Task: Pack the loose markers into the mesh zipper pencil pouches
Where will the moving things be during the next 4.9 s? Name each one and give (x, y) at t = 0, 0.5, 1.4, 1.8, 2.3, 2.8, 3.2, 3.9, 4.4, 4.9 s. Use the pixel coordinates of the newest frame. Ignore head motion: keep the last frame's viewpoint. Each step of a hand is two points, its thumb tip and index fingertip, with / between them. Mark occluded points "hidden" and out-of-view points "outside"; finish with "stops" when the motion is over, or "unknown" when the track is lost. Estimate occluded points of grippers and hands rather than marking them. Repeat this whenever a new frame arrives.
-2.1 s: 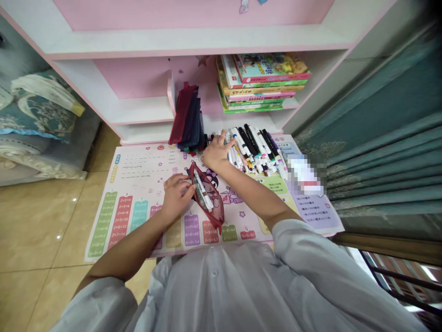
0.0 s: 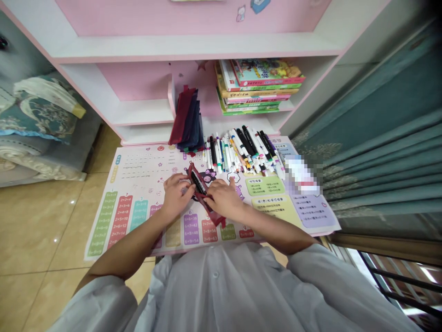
red mesh zipper pouch: (205, 196) (208, 185) (215, 184) stops
left hand: (193, 185)/(192, 191) (187, 186)/(186, 175) (190, 188)/(190, 190) (192, 189)/(190, 192) (192, 191)/(190, 192) (192, 191)/(189, 192) (191, 190)/(189, 192) (190, 189)/(188, 191) stops
right hand: (205, 198)/(208, 200) (225, 185)/(222, 191) (188, 197)/(196, 192) (194, 191)/(196, 193) (196, 190)/(197, 193) (199, 189)/(199, 193) (201, 188)/(203, 194) (204, 185)/(203, 192) (206, 185)/(206, 192) (208, 184)/(207, 191)

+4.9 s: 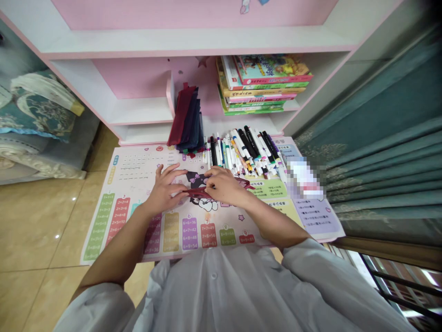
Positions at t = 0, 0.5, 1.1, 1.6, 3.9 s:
right hand: (208, 188)/(207, 195) (210, 187)/(211, 194) (214, 186)/(216, 194) (216, 186)/(219, 192) (232, 182)/(236, 189)

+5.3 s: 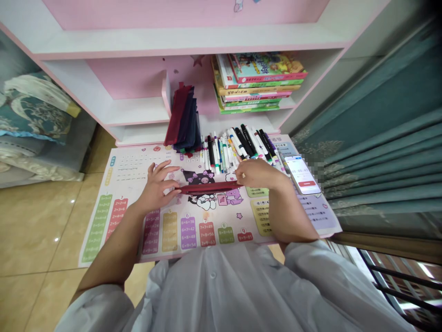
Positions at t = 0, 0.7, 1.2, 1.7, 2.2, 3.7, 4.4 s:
red mesh zipper pouch: (210, 187) (211, 186) (210, 187) (207, 189) (202, 193) (129, 145) (128, 143)
red mesh zipper pouch: (177, 114) (177, 114) (177, 114) (177, 114) (177, 114) (177, 114) (149, 142)
left hand: (180, 188)/(177, 190) (179, 188)/(177, 190) (179, 188)/(176, 191) (181, 190)/(178, 190) (191, 196)/(191, 191) (118, 150)/(122, 153) (153, 151)/(146, 150)
right hand: (241, 180)/(243, 185) (250, 177)/(253, 183) (240, 177)/(244, 177) (220, 185)/(217, 187) (212, 188)/(212, 193) (188, 201)/(187, 197) (188, 200)/(188, 198)

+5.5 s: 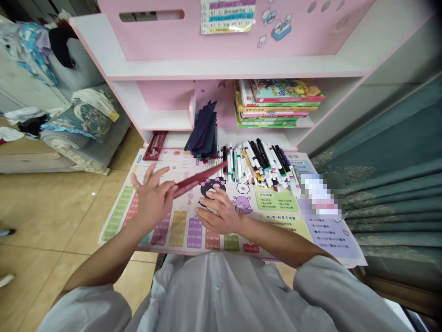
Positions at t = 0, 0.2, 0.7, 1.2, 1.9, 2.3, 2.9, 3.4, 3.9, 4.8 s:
red mesh zipper pouch: (197, 179) (223, 194) (224, 195) (224, 191) (227, 192) (228, 193) (228, 193) (227, 193) stops
left hand: (174, 185)/(174, 190) (198, 193)/(200, 198) (209, 206)/(205, 193) (199, 199)/(197, 199) (203, 203)/(200, 203) (204, 203)/(200, 204) (203, 203)/(198, 204) (201, 202)/(197, 203) (200, 200)/(195, 202) (198, 199)/(194, 200)
right hand: (200, 215)/(193, 212) (206, 209)/(205, 197) (222, 194)/(224, 198) (209, 200)/(213, 196) (207, 199)/(207, 202) (209, 198)/(210, 204) (212, 197)/(213, 204) (215, 196)/(216, 203) (218, 195)/(219, 202) (224, 194)/(226, 201)

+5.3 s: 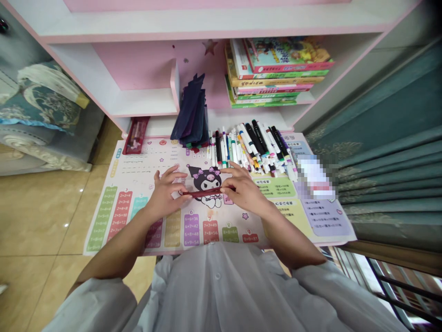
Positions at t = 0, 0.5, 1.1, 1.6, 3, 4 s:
right hand: (222, 188)/(225, 195) (226, 186)/(228, 193) (230, 185)/(233, 192) (234, 183)/(237, 190) (246, 178)/(248, 184) (251, 176)/(254, 183)

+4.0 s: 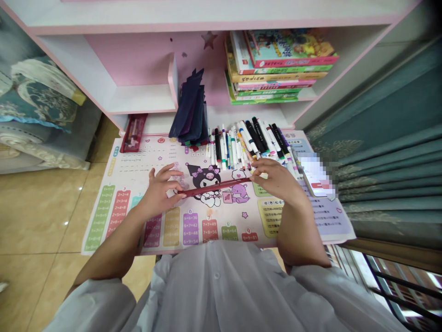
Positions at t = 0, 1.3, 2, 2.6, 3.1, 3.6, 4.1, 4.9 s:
red mesh zipper pouch: (216, 186) (211, 170) (206, 199) (203, 195) (209, 187) stops
black marker: (253, 136) (253, 136) (253, 136) (253, 136) (253, 136) (253, 135) (244, 138) (203, 184)
left hand: (184, 194)/(180, 197) (187, 197)/(179, 203) (196, 194)/(191, 203) (195, 184)/(192, 192) (198, 178)/(197, 187) stops
right hand: (251, 175)/(254, 182) (237, 168)/(239, 174) (209, 191)/(217, 201) (212, 180)/(220, 187) (260, 140)/(262, 140) (256, 145)/(264, 141) (251, 150)/(251, 156) (206, 195)/(206, 188)

